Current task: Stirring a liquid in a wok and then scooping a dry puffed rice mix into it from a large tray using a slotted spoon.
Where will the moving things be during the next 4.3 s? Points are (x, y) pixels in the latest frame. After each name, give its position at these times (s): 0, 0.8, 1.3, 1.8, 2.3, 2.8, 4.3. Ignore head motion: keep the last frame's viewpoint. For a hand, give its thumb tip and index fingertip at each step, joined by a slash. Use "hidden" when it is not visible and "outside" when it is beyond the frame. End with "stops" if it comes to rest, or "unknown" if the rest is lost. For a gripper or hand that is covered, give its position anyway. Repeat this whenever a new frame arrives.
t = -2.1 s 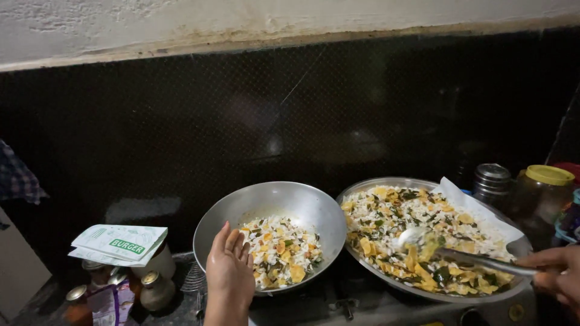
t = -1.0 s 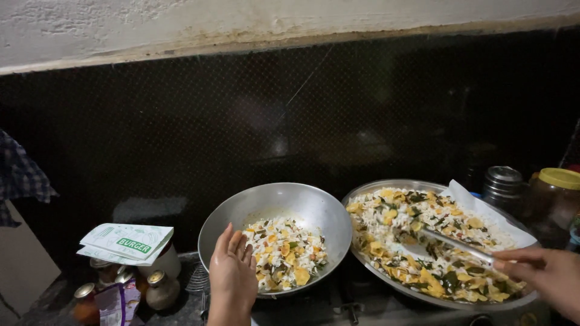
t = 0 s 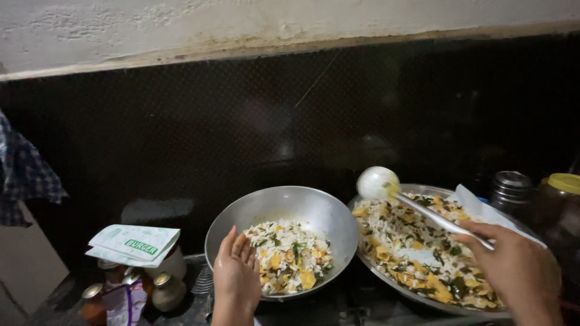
long-handled steel slotted spoon: (421, 209) (450, 247) (444, 255) (440, 259) (437, 214) (357, 203) (447, 264)
right hand: (463, 241)/(467, 236) (499, 273)/(498, 269) (498, 281)/(498, 279) (499, 283)/(495, 281) (505, 242)/(500, 239) (402, 230)/(400, 223) (507, 274)/(493, 275)

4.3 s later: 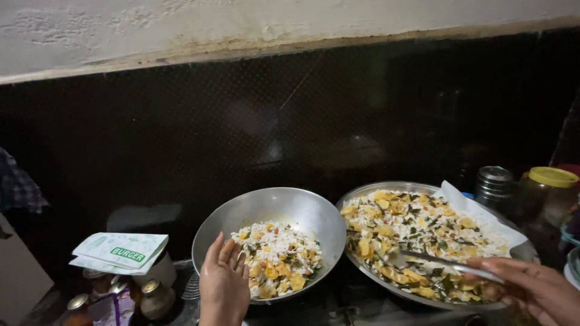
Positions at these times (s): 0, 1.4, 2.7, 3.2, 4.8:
long-handled steel slotted spoon: (433, 260) (432, 212) (455, 240) (423, 262) (452, 252)
right hand: (489, 266)/(477, 268) (502, 222)/(489, 219) (481, 245)/(472, 240) (458, 263)/(453, 262) (481, 260)/(481, 251)

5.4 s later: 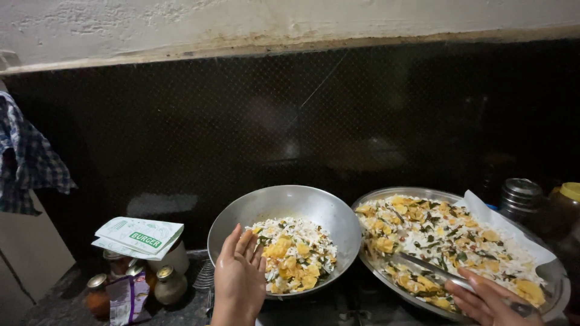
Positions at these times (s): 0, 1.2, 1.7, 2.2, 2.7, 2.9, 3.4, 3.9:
long-handled steel slotted spoon: (437, 272) (374, 238) (462, 232) (450, 243) (438, 224) (423, 224) (430, 218) (438, 251)
right hand: (487, 273)/(480, 267) (421, 267)/(406, 247) (495, 243)/(490, 238) (473, 256)/(468, 246) (451, 240)/(446, 233) (433, 243)/(428, 236) (453, 238)/(450, 235) (480, 270)/(470, 261)

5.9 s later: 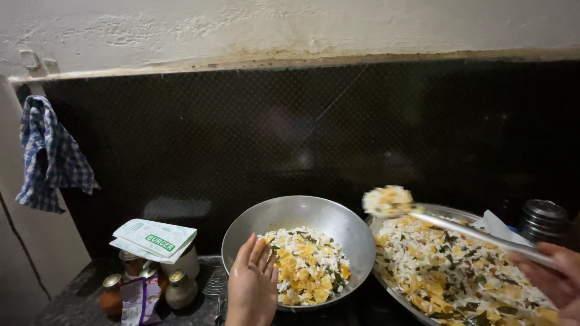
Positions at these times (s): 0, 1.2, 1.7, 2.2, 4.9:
long-handled steel slotted spoon: (458, 228) hidden (462, 285) (473, 239) (443, 237)

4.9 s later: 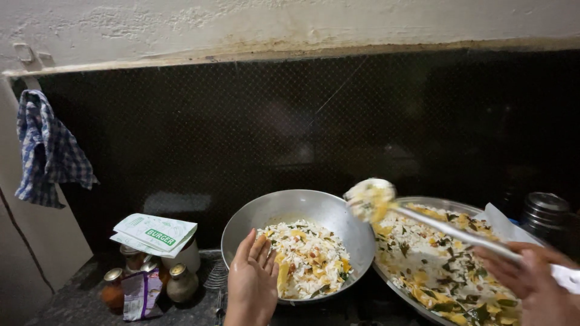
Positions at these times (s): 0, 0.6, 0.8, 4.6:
long-handled steel slotted spoon: (449, 230) (493, 249) (494, 260) (489, 239)
right hand: (530, 254)/(511, 253) (570, 256)/(554, 256) (546, 272)/(532, 272) (542, 270)/(536, 266)

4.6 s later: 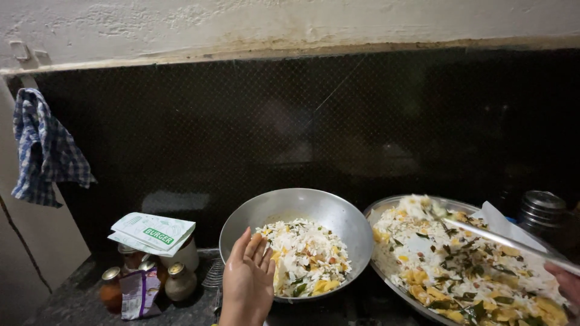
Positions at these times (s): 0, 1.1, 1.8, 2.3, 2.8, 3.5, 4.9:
long-handled steel slotted spoon: (489, 236) hidden (475, 287) (468, 260) (457, 219) (488, 239) (445, 220)

